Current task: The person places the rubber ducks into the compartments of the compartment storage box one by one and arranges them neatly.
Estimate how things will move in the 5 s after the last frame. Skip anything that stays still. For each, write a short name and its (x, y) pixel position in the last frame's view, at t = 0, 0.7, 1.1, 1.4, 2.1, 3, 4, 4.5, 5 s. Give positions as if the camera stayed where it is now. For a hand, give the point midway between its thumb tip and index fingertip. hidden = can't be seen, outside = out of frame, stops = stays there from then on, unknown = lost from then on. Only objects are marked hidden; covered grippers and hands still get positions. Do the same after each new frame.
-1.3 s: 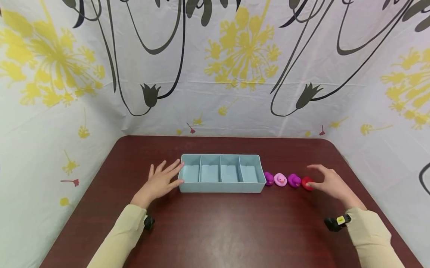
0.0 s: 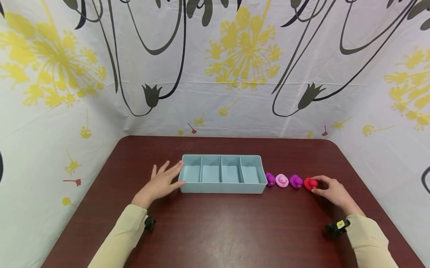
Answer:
red rubber duck: (310, 184) (311, 176) (306, 172) (300, 169) (283, 163) (259, 159) (227, 157) (203, 159) (190, 166)
right hand: (314, 185) (315, 177) (311, 173) (305, 170) (288, 164) (263, 160) (231, 158) (208, 160) (194, 168)

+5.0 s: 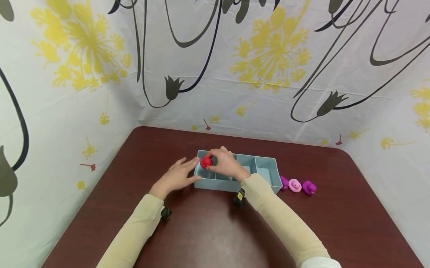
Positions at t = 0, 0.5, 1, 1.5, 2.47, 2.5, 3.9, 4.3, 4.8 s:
right hand: (210, 164) (207, 167) (207, 168) (209, 167) (222, 157) (223, 157) (272, 159) (288, 159) (305, 166)

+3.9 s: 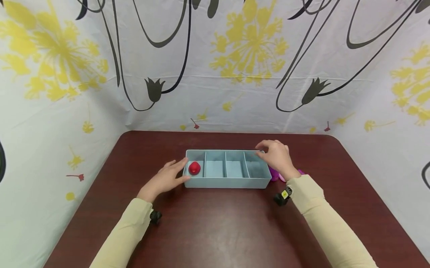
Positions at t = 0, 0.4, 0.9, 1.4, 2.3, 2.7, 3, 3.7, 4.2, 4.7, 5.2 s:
purple rubber duck: (301, 173) (301, 173) (301, 173) (301, 173) (299, 176) (299, 176) (299, 176) (299, 166) (293, 161) (281, 158) (267, 155)
right hand: (259, 151) (275, 150) (292, 155) (304, 166) (304, 177) (304, 176) (304, 175) (304, 165) (297, 160) (286, 156) (273, 154)

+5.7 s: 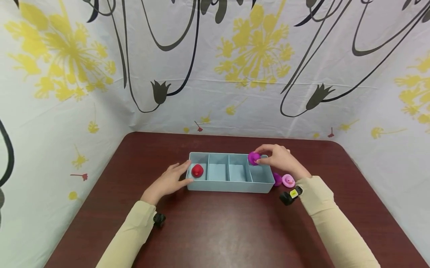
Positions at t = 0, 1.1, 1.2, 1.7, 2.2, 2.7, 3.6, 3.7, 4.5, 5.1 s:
purple rubber duck: (254, 159) (220, 165) (219, 166) (216, 170) stops
right hand: (259, 157) (224, 165) (223, 165) (220, 169) (220, 171) (221, 168) (238, 161) (244, 161) (270, 161) (284, 167)

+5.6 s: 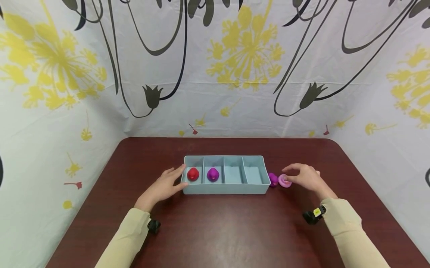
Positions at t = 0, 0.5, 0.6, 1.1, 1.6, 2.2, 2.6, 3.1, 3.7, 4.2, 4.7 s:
pink rubber duck: (285, 181) (284, 181) (285, 181) (285, 181) (285, 173) (279, 167) (271, 164) (261, 162) (245, 165) (235, 169) (233, 174)
right hand: (288, 175) (289, 179) (289, 179) (289, 179) (289, 172) (284, 166) (275, 163) (264, 162) (250, 164) (239, 169) (235, 174)

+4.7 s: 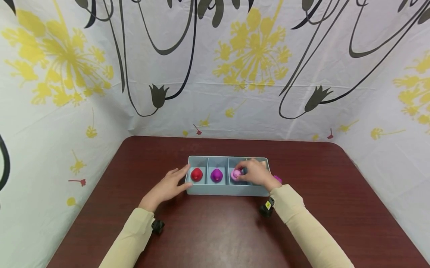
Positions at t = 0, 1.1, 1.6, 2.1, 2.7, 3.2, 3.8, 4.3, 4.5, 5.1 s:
purple rubber duck: (278, 179) (278, 179) (278, 179) (278, 179) (278, 179) (278, 179) (279, 182) (280, 176) (281, 173) (275, 164)
right hand: (239, 175) (239, 176) (241, 172) (251, 168) (273, 168) (281, 175) (280, 181) (284, 176) (284, 173) (278, 164)

